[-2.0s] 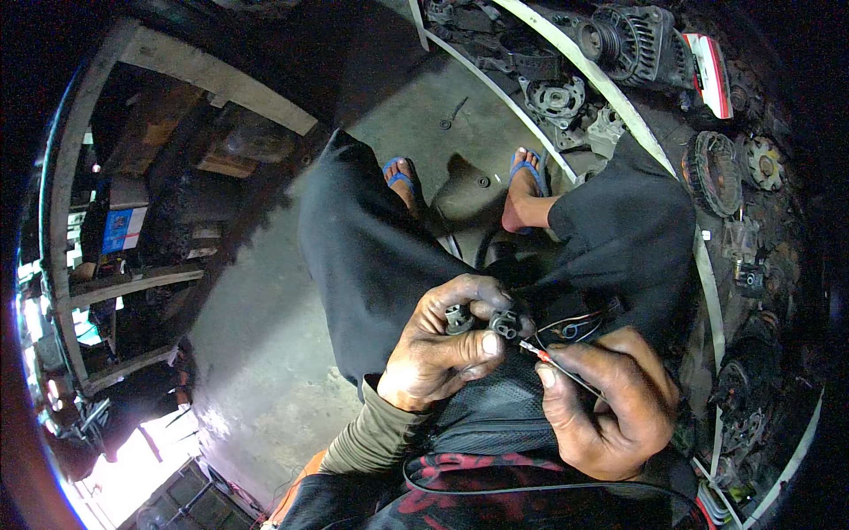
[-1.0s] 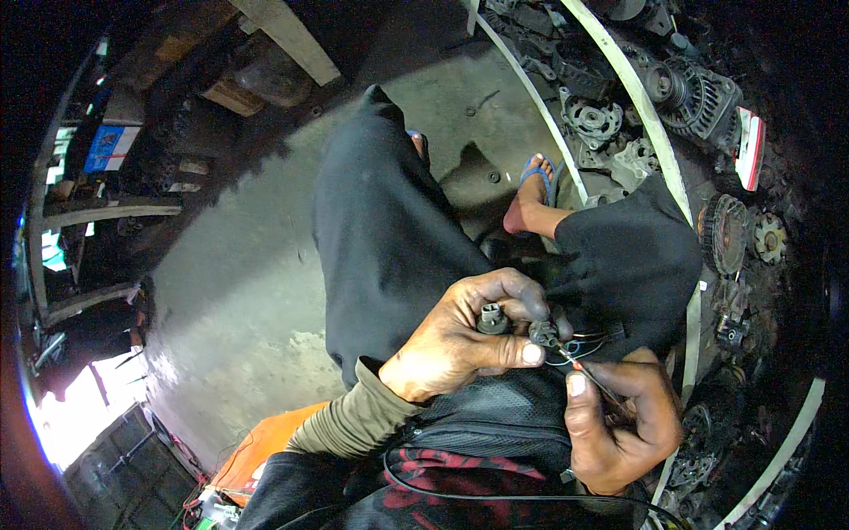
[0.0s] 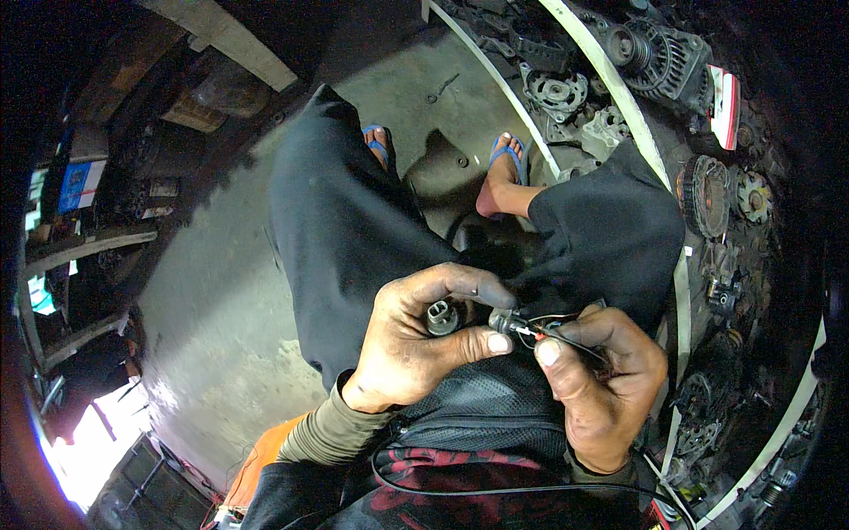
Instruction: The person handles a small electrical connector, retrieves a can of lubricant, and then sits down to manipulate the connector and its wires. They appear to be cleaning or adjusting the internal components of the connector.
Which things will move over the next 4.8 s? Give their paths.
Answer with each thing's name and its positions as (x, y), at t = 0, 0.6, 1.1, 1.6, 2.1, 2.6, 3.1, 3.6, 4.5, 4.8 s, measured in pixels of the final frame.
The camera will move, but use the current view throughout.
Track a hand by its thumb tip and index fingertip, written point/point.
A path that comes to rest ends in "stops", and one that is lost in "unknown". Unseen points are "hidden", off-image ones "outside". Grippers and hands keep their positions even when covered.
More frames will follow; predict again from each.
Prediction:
small grey connector housing: (504, 319) (511, 327) (511, 324) (508, 315) (505, 309) (537, 328) (525, 327) (523, 322) (506, 303) (487, 299)
small grey connector housing: (442, 317) (449, 334) (455, 332) (457, 321) (456, 315) (488, 348) (475, 344) (474, 336) (462, 323) (438, 315)
wire with metal terminal and orange seal: (540, 337) (538, 329) (537, 326) (529, 316) (525, 311) (539, 393) (534, 394) (533, 394) (537, 304) (512, 303)
left hand: (507, 349)/(503, 302) (517, 348)/(507, 315) (509, 340)/(511, 311) (505, 331)/(509, 304) (505, 326)/(506, 300) (533, 355)/(532, 307) (525, 356)/(517, 307) (524, 347)/(515, 304) (512, 332)/(505, 288) (495, 320)/(496, 282)
right hand: (546, 347)/(559, 347) (545, 335)/(553, 342) (549, 323)/(547, 336) (540, 315)/(539, 327) (537, 306)/(535, 320) (558, 313)/(539, 290) (552, 311)/(526, 303) (546, 308)/(523, 305) (546, 305)/(536, 301) (521, 308)/(522, 306)

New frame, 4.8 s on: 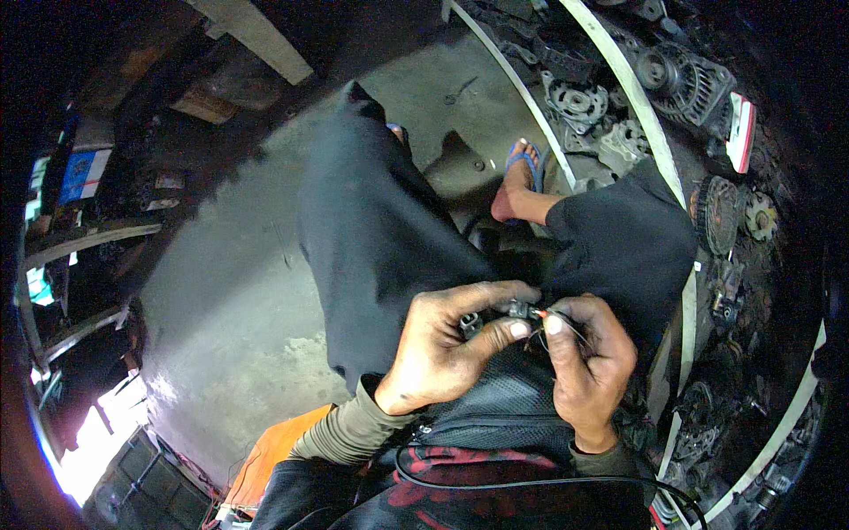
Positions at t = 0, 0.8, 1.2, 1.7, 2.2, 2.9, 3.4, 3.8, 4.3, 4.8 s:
small grey connector housing: (519, 309) hidden hidden (619, 327) (614, 345) (595, 340) (603, 335) (612, 351) (608, 350) (586, 349)
small grey connector housing: (471, 323) (498, 275) (544, 300) (600, 331) (586, 352) (565, 346) hidden hidden hidden hidden
wire with metal terminal and orange seal: (543, 314) (672, 332) (639, 342) (659, 378) (638, 389) (644, 386) (623, 343) (628, 338) (631, 323) (575, 291)
black connector with wire pigtail: hidden (612, 318) (622, 325) (639, 337) (647, 353) (646, 353) (607, 358) (616, 360) (624, 360) (602, 350)
left hand: (527, 329)/(528, 293) (556, 284)/(548, 266) (607, 329)/(606, 303) (633, 358)/(639, 318) (627, 368)/(636, 326) (606, 365)/(610, 329) (582, 357)/(624, 318) (586, 372)/(646, 323) (593, 367)/(627, 324) (559, 367)/(602, 326)
right hand: (552, 319)/(551, 316) (669, 342)/(665, 338) (649, 346)/(644, 341) (669, 383)/(659, 366) (637, 393)/(648, 373) (646, 392)/(648, 370) (630, 347)/(623, 332) (631, 330)/(621, 308) (632, 324)/(623, 306) (588, 298)/(576, 296)

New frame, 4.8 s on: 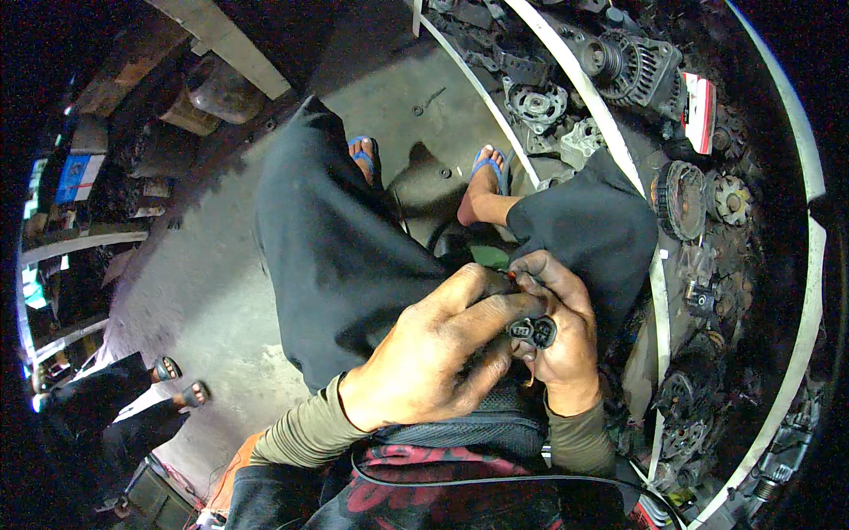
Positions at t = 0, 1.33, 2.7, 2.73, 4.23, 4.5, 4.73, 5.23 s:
small grey connector housing: (521, 329) (498, 323) (508, 325) (509, 324) (501, 330) stops
wire with metal terminal and orange seal: (513, 274) (515, 255) (544, 250) (545, 249) (541, 256) (535, 254) (536, 256) (538, 266)
left hand: (496, 349)/(534, 302) (495, 343)/(500, 306) (520, 354)/(504, 305) (521, 353)/(505, 303) (529, 365)/(524, 299) (523, 366)/(523, 301) (525, 366)/(520, 305) (514, 363)/(520, 307)
right hand: (528, 281)/(515, 279) (525, 261)/(519, 254) (554, 260)/(550, 247) (556, 259)/(551, 247) (553, 267)/(550, 251) (546, 268)/(541, 254) (547, 270)/(541, 256) (549, 277)/(541, 262)

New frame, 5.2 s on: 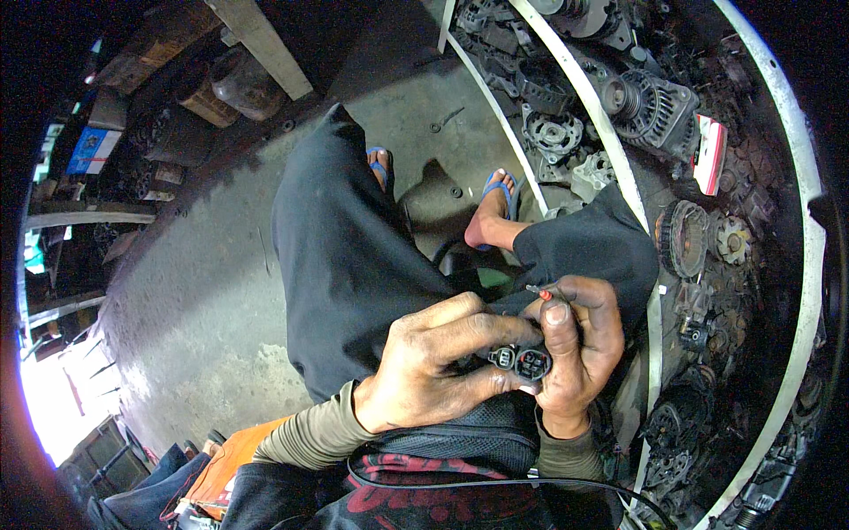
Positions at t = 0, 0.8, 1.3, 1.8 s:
left hand: (515, 384)/(527, 332) (516, 400)/(511, 349) (521, 384)/(524, 334) (525, 385)/(523, 334)

